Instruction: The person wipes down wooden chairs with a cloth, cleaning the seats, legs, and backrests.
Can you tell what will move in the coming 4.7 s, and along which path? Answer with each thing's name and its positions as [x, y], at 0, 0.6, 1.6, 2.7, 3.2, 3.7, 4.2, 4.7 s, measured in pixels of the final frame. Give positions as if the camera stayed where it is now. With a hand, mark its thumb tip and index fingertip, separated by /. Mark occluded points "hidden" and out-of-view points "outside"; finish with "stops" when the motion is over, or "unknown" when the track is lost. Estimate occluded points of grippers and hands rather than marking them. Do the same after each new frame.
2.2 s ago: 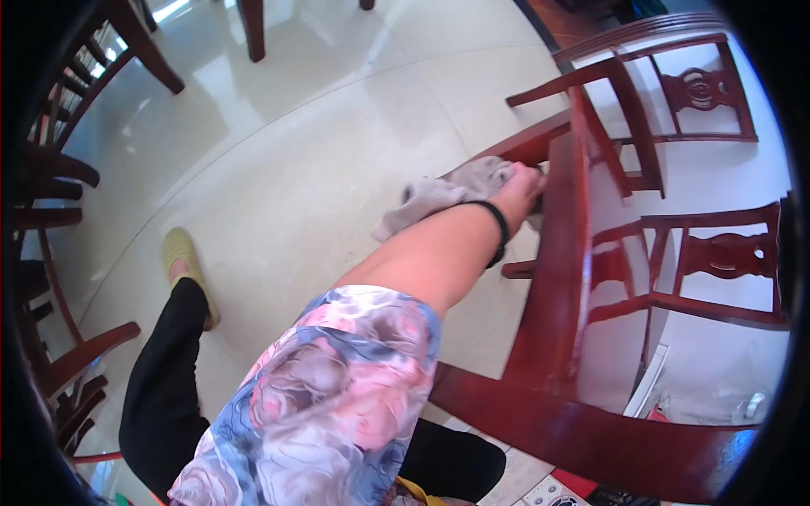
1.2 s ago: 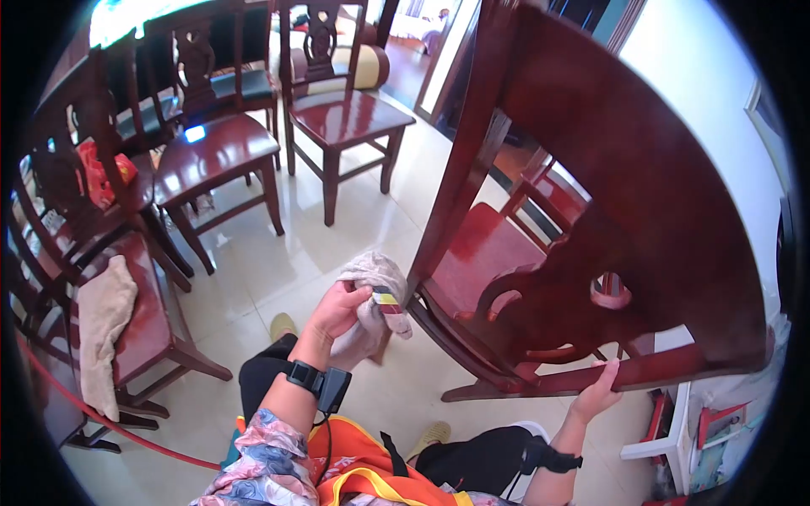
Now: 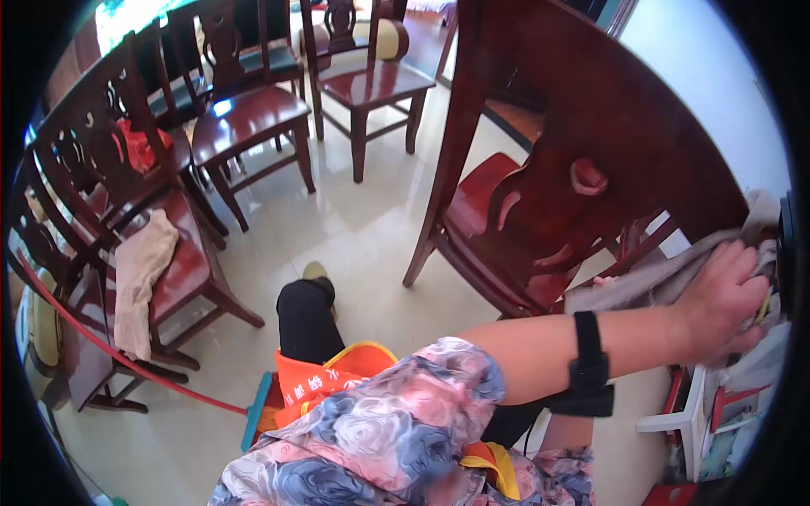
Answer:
grey cleaning cloth with stripes: [690, 276] [364, 260] [388, 242] [411, 178] [419, 165] [500, 210] [471, 323] [466, 205]
red wooden chair with carved back: [525, 228] [525, 212] [532, 176] [495, 190] [538, 216] [560, 234] [544, 235] [557, 195]
left hand: [743, 334]/[737, 309] [351, 236]/[356, 242] [377, 222]/[374, 224] [418, 129]/[390, 118] [441, 97]/[428, 91] [502, 199]/[495, 190] [493, 316]/[477, 288] [483, 194]/[478, 173]
right hand: [656, 294]/[666, 285] [624, 214]/[627, 215] [607, 165]/[604, 170] [537, 217]/[541, 230] [561, 284]/[559, 299] [516, 309]/[520, 305] [598, 279]/[601, 296] [579, 259]/[573, 278]

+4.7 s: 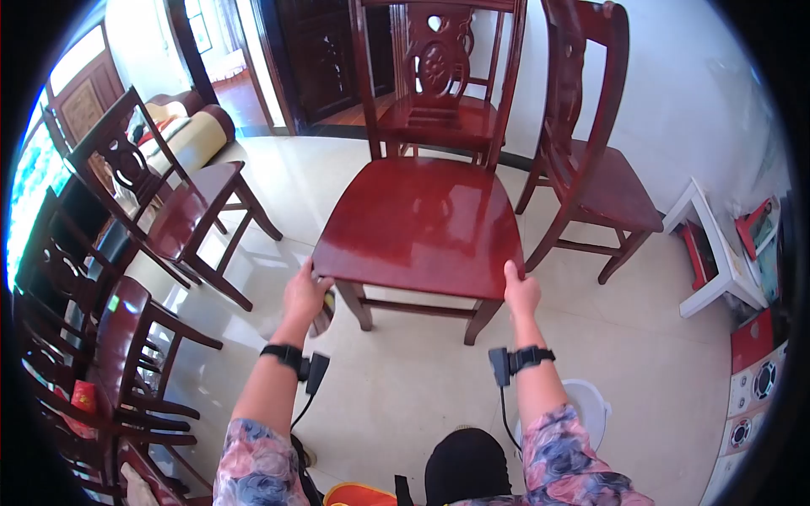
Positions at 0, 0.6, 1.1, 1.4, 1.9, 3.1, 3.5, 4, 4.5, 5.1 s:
grey cleaning cloth with stripes: [323, 310] [349, 313] [279, 476] outside outside outside outside outside outside outside
red wooden chair with carved back: [424, 209] [421, 186] [422, 202] stops
red wooden chair with carved back: [146, 481] [146, 481] [146, 481] [146, 481] [146, 481] [163, 488] [194, 444] [263, 386] [283, 398] [340, 388]
beige towel: [137, 487] [137, 487] [137, 487] [137, 487] outside hidden hidden hidden hidden hidden
left hand: [331, 283]/[311, 258] [324, 284]/[315, 280] [231, 444]/[241, 436] outside outside outside outside outside [255, 502]/[268, 503] outside
right hand: [508, 263]/[515, 284] [512, 241]/[525, 246] [405, 453]/[393, 399] outside/[249, 492] outside [181, 481]/[197, 470] [238, 432]/[253, 427] [324, 384]/[358, 386] [362, 328]/[394, 330] [410, 442]/[416, 416]

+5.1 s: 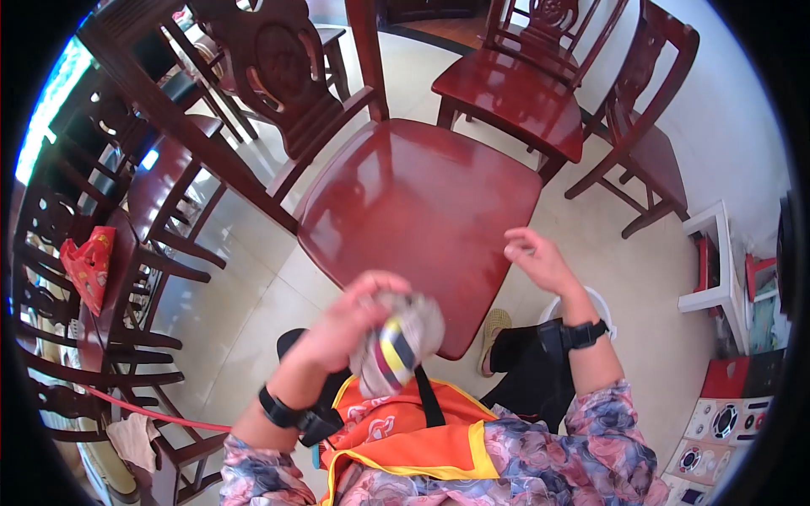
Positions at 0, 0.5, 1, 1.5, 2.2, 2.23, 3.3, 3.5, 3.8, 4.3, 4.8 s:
grey cleaning cloth with stripes: [397, 339] [383, 230] [424, 255] [470, 165] [334, 241] [342, 247] [539, 181] [517, 216] [443, 312] [509, 236] [486, 331]
left hand: [390, 311]/[404, 291] [363, 196]/[337, 179] [436, 275]/[444, 235] [512, 175]/[508, 149] [341, 255]/[310, 243] [352, 267]/[319, 256] [462, 280]/[458, 246] [462, 281]/[456, 246] [463, 282]/[457, 247] [464, 281]/[460, 247] [460, 275]/[459, 243]
right hand: [509, 248]/[512, 232] [493, 250]/[495, 235] [503, 249]/[504, 246] [504, 242]/[506, 239] [488, 236]/[493, 236] [490, 234]/[495, 235] [548, 187]/[541, 186] [507, 201]/[511, 200] [452, 291]/[442, 294] [482, 256]/[487, 248] [489, 330]/[476, 324]

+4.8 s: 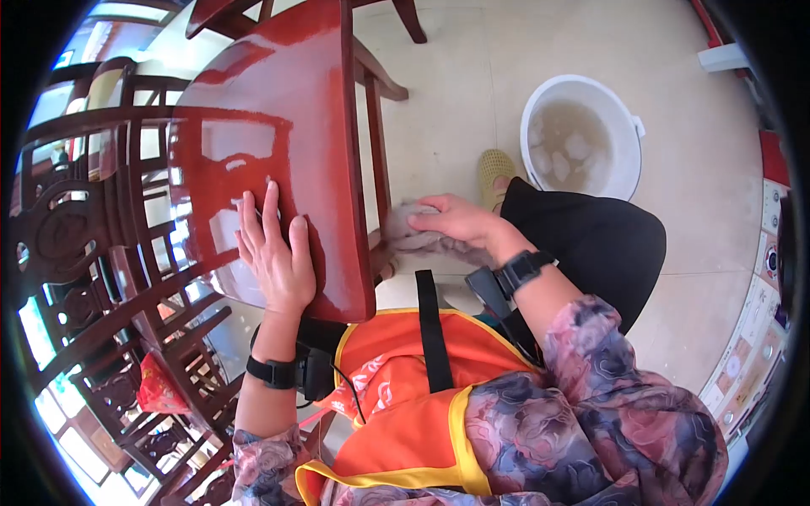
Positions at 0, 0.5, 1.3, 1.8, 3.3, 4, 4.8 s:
grey cleaning cloth with stripes: [418, 230] [385, 208] [399, 238] [377, 30] [387, 102] [421, 206] [433, 228]
red wooden chair with carved back: [272, 164] [272, 164] [272, 164] [272, 164] [272, 164] [272, 164] [291, 164]
left hand: [297, 223]/[270, 189] [297, 218]/[271, 185] [297, 217]/[270, 184] [298, 219]/[270, 183] [301, 226]/[268, 189] [308, 216]/[275, 183] [308, 210]/[276, 179]
right hand: [416, 232]/[404, 225] [383, 217]/[384, 212] [411, 184]/[374, 194] [372, 2]/[363, 16] [391, 84]/[377, 79] [400, 205]/[405, 207] [374, 253]/[353, 262]

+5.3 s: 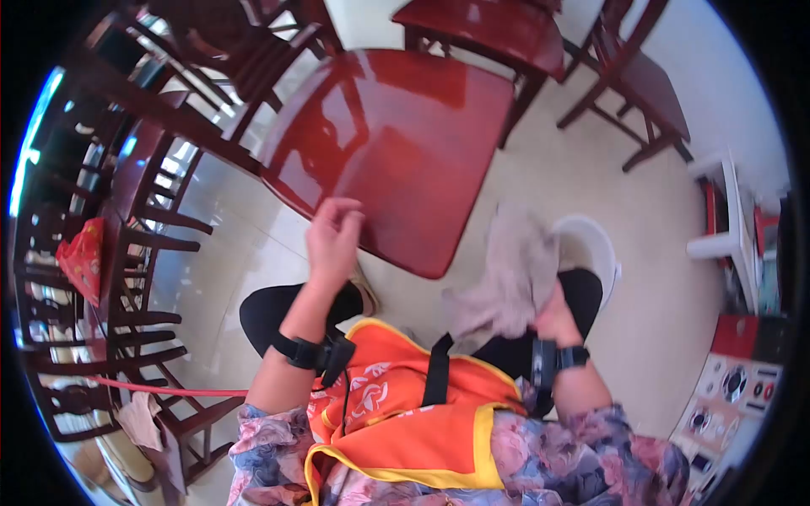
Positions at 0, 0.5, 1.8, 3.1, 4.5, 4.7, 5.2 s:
grey cleaning cloth with stripes: [506, 276] [462, 201] [371, 269] [310, 205] [411, 249] [408, 259] [299, 223]
left hand: [358, 209]/[360, 202] [374, 200]/[372, 193] [351, 264]/[357, 250] [306, 190]/[297, 206] [420, 255]/[419, 258] [408, 258]/[408, 258] [290, 216]/[300, 206]
right hand: [528, 266]/[505, 257] [434, 232]/[446, 226] [392, 222]/[395, 209] [395, 197]/[396, 194] [403, 197]/[401, 193] [395, 198]/[393, 194] [392, 198]/[393, 194]

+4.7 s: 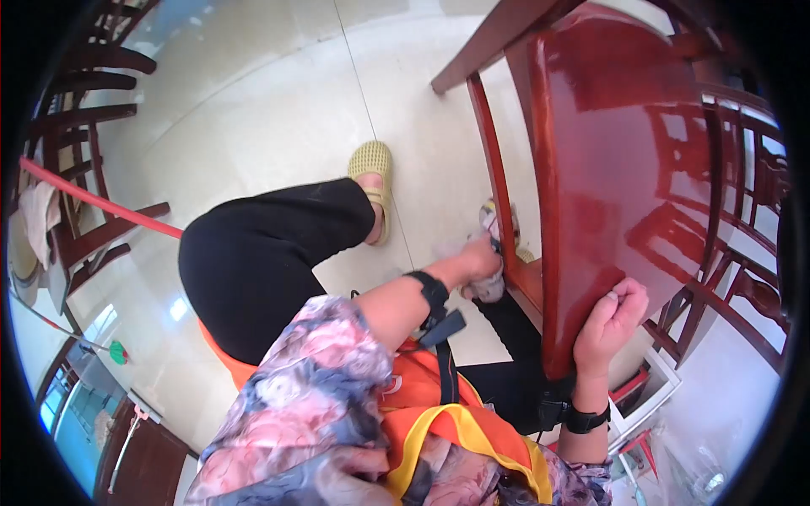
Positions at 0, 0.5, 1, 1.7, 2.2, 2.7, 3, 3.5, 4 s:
grey cleaning cloth with stripes: [491, 250] [514, 177] [516, 278] [434, 83] [472, 35] outside hidden hidden hidden
left hand: [496, 255]/[487, 244] [523, 163]/[534, 152] [532, 233]/[529, 220] [428, 63]/[443, 70] [473, 10]/[503, 16] unknown
right hand: [613, 298]/[615, 290] [615, 299]/[617, 294] [613, 298]/[617, 292] [609, 305]/[614, 300] [610, 301]/[618, 296] [614, 307]/[623, 307] [612, 302]/[621, 302] [615, 311]/[625, 309] [635, 320]/[636, 313]

